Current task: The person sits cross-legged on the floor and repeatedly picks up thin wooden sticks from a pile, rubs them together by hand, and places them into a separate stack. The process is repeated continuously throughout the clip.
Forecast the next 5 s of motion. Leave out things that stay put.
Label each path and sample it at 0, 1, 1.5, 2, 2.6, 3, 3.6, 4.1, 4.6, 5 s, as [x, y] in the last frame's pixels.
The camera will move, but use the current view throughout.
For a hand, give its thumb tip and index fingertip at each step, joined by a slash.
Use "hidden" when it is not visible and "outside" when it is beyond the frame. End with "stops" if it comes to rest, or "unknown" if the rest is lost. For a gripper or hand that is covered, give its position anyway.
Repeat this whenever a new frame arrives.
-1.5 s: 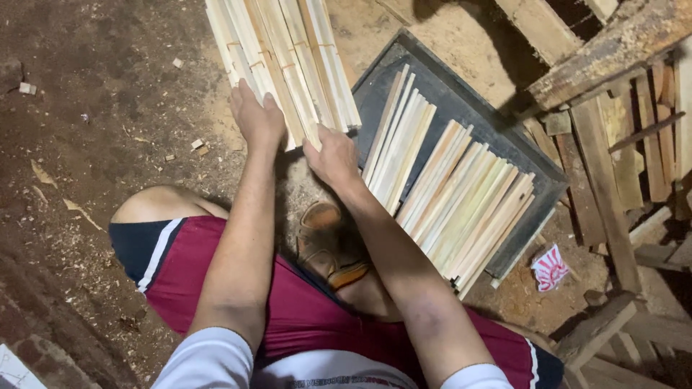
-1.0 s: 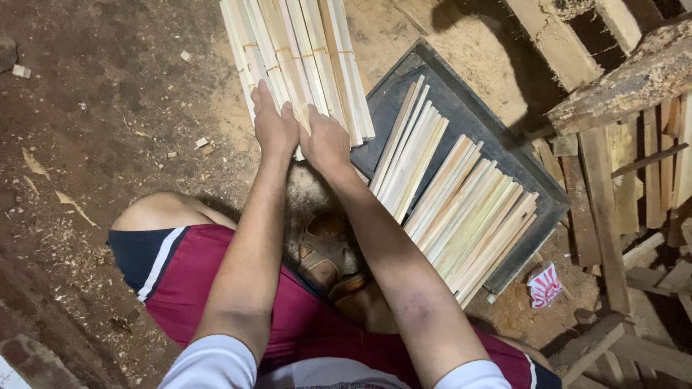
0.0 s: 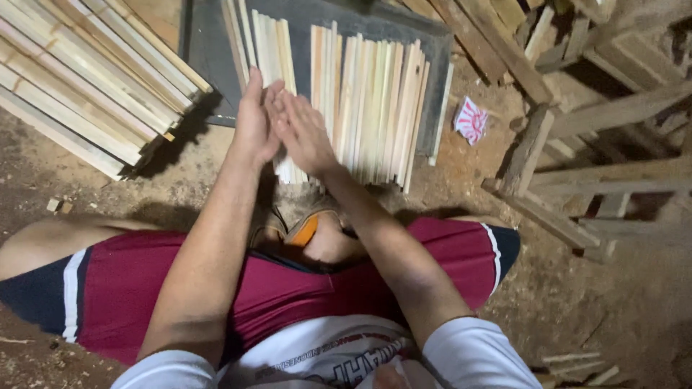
bundle of thin wooden sticks: [237, 59] [263, 85] [251, 90] [213, 91] [220, 90] [263, 104] [272, 99] [238, 98] [277, 99] [293, 101]
left hand: [249, 74]/[281, 82] [287, 134]/[284, 131] [254, 82]/[252, 73] [205, 82]/[218, 84] [213, 83]/[227, 86] [255, 91]/[268, 96] [274, 95]/[284, 98] [236, 88]/[244, 88] [281, 92]/[288, 94] [300, 94]/[305, 101]
right hand: [278, 122]/[284, 91] [297, 133]/[297, 128] [266, 140]/[259, 144] [247, 133]/[262, 134] [270, 128]/[269, 136] [291, 171]/[301, 165] [303, 160]/[301, 166] [303, 133]/[302, 145] [318, 144]/[316, 143] [315, 141]/[308, 138]

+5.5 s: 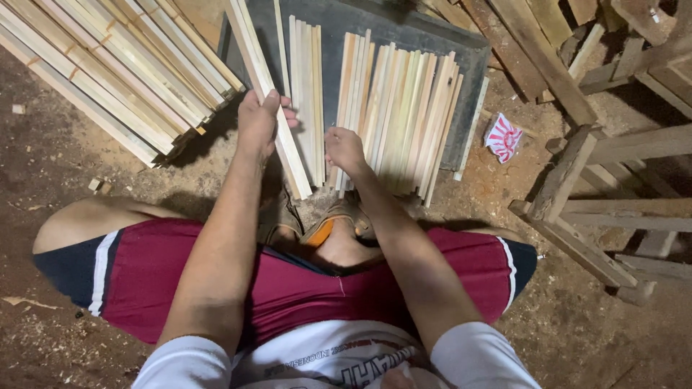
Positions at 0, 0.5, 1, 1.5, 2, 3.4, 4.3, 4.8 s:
bundle of thin wooden sticks: [268, 95] [266, 97] [299, 94] [369, 95] [368, 97] [362, 81] [363, 99] [433, 90]
left hand: [274, 91]/[276, 93] [273, 92]/[275, 94] [284, 83]/[306, 92] [372, 85]/[377, 96] [374, 84]/[380, 90] [383, 67]/[376, 61] [392, 91]/[379, 84] [345, 85]/[376, 109]
right hand: [328, 135]/[324, 136] [324, 124]/[320, 139] [351, 130]/[348, 131] [365, 136]/[370, 135] [379, 143]/[381, 132] [361, 143]/[361, 127] [349, 139]/[350, 152] [388, 95]/[388, 120]

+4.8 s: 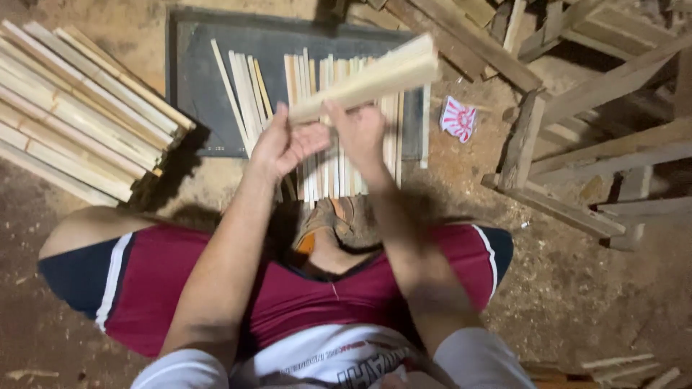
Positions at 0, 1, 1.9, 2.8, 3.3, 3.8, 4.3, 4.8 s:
bundle of thin wooden sticks: [362, 86] [324, 100] [362, 124] [390, 115] [355, 138] [354, 132] [313, 141] [335, 166]
thin rubber band: hidden hidden hidden [420, 111] [370, 133] [349, 137] [330, 141] hidden
left hand: [281, 99]/[318, 116] [334, 78]/[332, 69] [362, 112]/[364, 120] [385, 116]/[376, 93] [362, 117]/[362, 144] [362, 127]/[363, 141] [331, 97]/[324, 112] [368, 161]/[357, 153]
right hand: [320, 100]/[327, 123] [292, 116]/[294, 130] [437, 165]/[436, 168] [427, 120]/[421, 121] [383, 129]/[377, 137] [409, 107]/[387, 96] [359, 165]/[362, 177] [421, 106]/[410, 110]

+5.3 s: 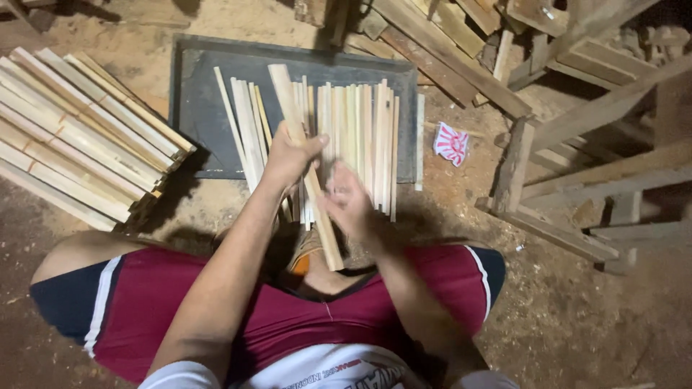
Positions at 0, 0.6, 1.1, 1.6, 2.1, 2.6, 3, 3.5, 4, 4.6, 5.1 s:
bundle of thin wooden sticks: [305, 164] [276, 125] [251, 132] [147, 126] [80, 122] [91, 130] [107, 140] stops
small bunch of pale wooden sticks: hidden hidden hidden hidden hidden hidden hidden [255, 146] [260, 148] [238, 154] [263, 146]
thin rubber band: hidden hidden hidden [130, 146] [45, 131] [47, 130] hidden hidden hidden hidden hidden
left hand: [326, 135]/[306, 128] [279, 121]/[288, 141] [241, 131]/[248, 135] [112, 149]/[108, 143] [92, 174]/[52, 174] [105, 170]/[61, 169] [103, 141]/[93, 127] [274, 175]/[275, 172] [269, 160]/[263, 160] [228, 148]/[239, 148] [257, 138]/[265, 139]
right hand: [315, 197]/[338, 160] [291, 203]/[292, 196] [277, 210]/[285, 193] [188, 201]/[190, 186] [111, 176]/[124, 168] [109, 176]/[110, 155] [187, 149]/[188, 143] [278, 184]/[283, 188] [278, 187]/[279, 186] [278, 179]/[288, 188] [295, 178]/[293, 178]

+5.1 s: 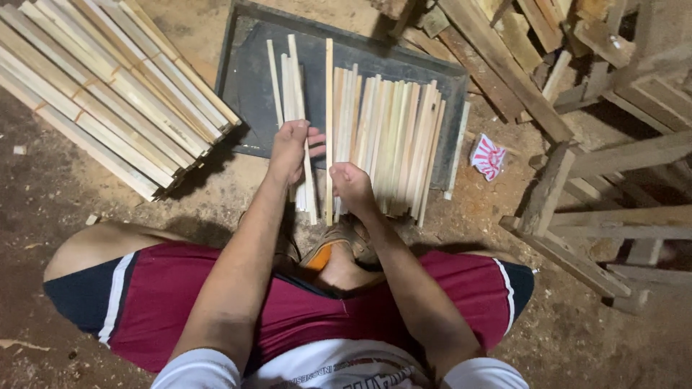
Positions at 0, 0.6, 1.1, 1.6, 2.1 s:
small bunch of pale wooden sticks: [303, 130] [384, 141] [361, 136] [351, 133] [363, 128]
single tan wooden stick: [431, 163] [431, 163] [431, 163] [431, 163] [449, 131]
left hand: [302, 122]/[309, 124] [392, 137]/[394, 144] [377, 137]/[381, 139] [368, 131]/[372, 131] [366, 125]/[381, 128]
right hand: [335, 169]/[330, 169] [382, 191]/[378, 187] [423, 183]/[428, 174] [428, 190]/[422, 195] [443, 180]/[442, 182]

